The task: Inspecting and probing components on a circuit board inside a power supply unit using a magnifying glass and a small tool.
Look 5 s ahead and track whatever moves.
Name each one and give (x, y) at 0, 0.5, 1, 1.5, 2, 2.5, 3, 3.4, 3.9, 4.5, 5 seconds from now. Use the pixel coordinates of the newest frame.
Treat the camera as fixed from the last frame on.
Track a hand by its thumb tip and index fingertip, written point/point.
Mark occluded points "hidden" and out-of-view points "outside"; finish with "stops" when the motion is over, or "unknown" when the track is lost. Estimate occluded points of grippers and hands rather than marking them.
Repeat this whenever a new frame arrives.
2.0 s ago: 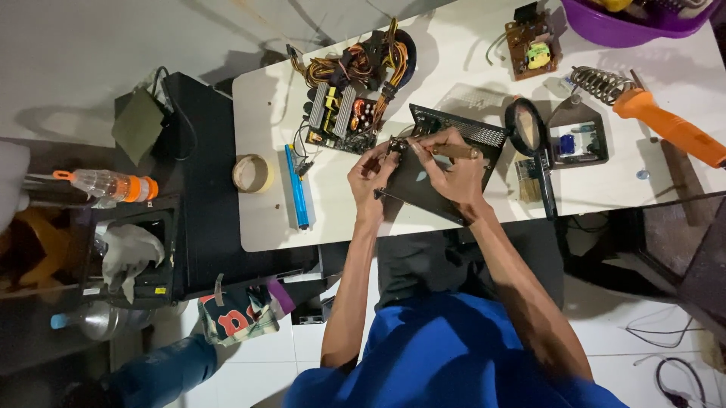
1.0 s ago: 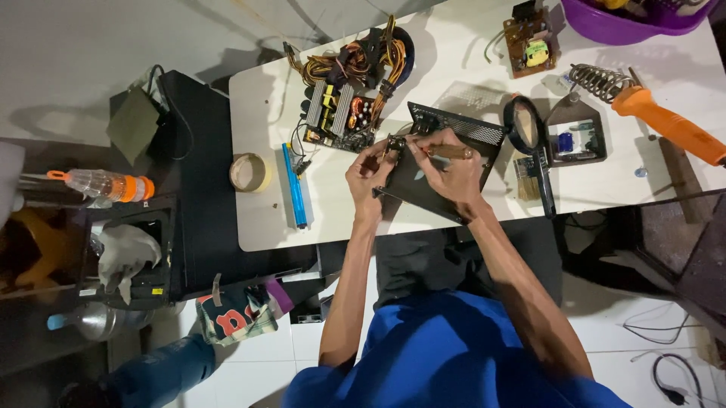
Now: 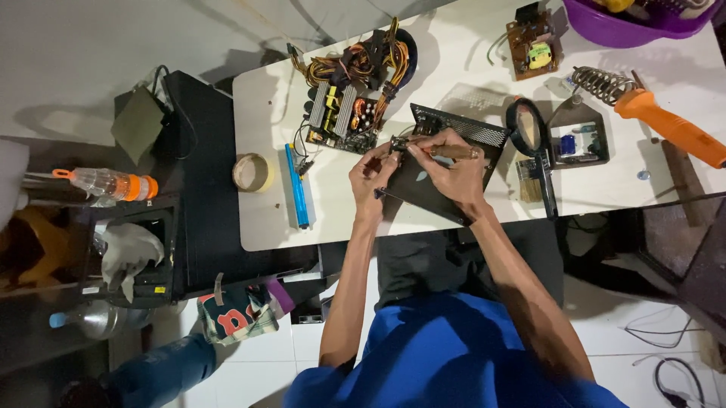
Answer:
screwdriver with translucent amber handle: (442, 150) (445, 147) (446, 148) (452, 141) (453, 151) (450, 150) (455, 146) (461, 148) (561, 220) (624, 152) (604, 140)
right hand: (413, 145)/(420, 147) (409, 143)/(418, 142) (411, 146)/(422, 145) (420, 138)/(430, 138) (412, 151)/(423, 144) (413, 149)/(422, 144) (417, 143)/(425, 139) (432, 140)/(438, 139) (545, 214)/(530, 215) (611, 190)/(626, 162) (573, 182)/(606, 153)

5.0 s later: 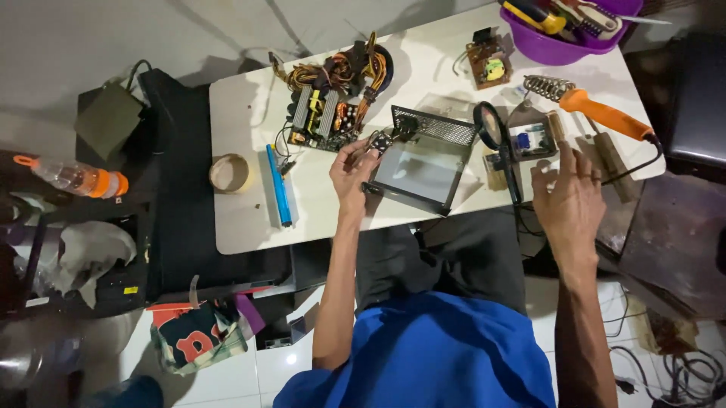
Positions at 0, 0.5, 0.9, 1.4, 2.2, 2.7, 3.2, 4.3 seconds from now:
left hand: (375, 154)/(366, 143) (379, 154)/(369, 149) (382, 149)/(370, 146) (387, 147)/(374, 142) (384, 152)/(371, 149) stops
right hand: (538, 171)/(563, 145) (557, 285)/(564, 285) (509, 280)/(510, 279) (491, 211)/(487, 208) (479, 188)/(471, 186) (459, 185)/(452, 183) (449, 175)/(444, 171) (450, 175)/(443, 170)

